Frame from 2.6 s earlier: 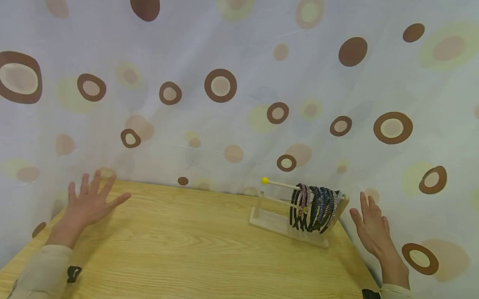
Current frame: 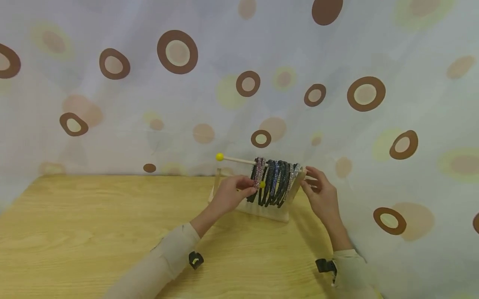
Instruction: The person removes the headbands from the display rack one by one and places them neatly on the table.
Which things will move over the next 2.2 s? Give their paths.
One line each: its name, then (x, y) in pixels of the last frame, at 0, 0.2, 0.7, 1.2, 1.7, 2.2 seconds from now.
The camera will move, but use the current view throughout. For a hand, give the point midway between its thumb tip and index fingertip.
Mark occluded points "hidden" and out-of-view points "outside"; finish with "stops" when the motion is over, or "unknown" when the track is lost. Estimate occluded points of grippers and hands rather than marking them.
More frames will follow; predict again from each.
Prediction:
pink beaded black headband: (260, 167) (259, 167) (252, 165) (240, 149) (242, 139) (227, 116)
left hand: (261, 185) (260, 184) (255, 180) (243, 167) (230, 156) (217, 144)

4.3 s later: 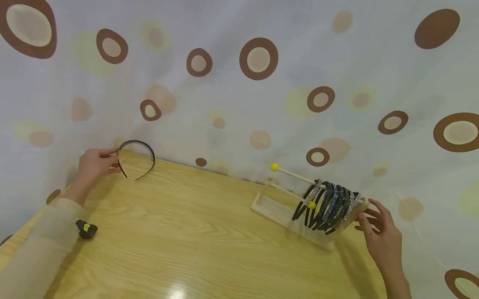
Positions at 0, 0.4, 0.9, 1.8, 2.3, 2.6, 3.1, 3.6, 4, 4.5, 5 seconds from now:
pink beaded black headband: (136, 142) (126, 146) (123, 154) stops
silver beaded black headband: (319, 187) (319, 187) (319, 187) (319, 187) (319, 187) (319, 187) (319, 187) (318, 186) (317, 182) (316, 165) (318, 153)
left hand: (130, 152) (119, 155) (116, 163) (171, 153) (248, 173) (283, 188) (319, 190) (322, 192) (318, 192) (310, 183) (310, 175)

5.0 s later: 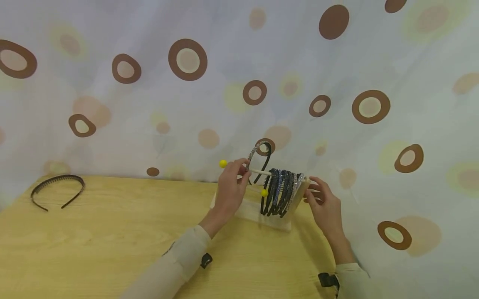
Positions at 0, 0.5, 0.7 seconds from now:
silver beaded black headband: (260, 145) (251, 130) hidden
left hand: (255, 166) (246, 157) unknown

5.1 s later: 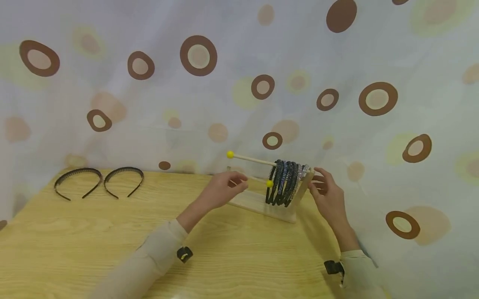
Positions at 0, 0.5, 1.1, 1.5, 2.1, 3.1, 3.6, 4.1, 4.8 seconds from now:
dark toothed headband: (279, 168) (279, 168) (279, 167) (274, 165) (270, 155) (255, 131) (247, 120) (232, 109) (189, 114)
left hand: (253, 180) (281, 179) (280, 179) (277, 180) (265, 171) (243, 154) (236, 147) (223, 139) (180, 142)

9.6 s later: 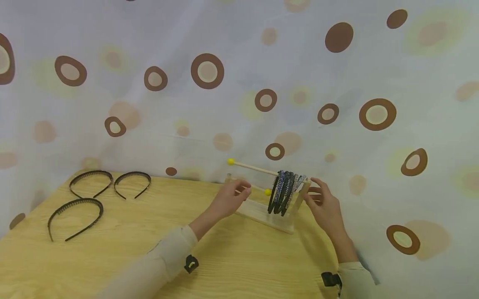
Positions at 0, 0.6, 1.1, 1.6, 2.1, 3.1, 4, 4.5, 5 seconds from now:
blue beaded black headband: (282, 179) (282, 179) (281, 178) (282, 176) (275, 165) (270, 142) (221, 112) (180, 130) (171, 152)
left hand: (257, 187) (284, 189) (287, 193) (285, 190) (274, 177) (258, 164) (210, 140) (170, 148) (163, 164)

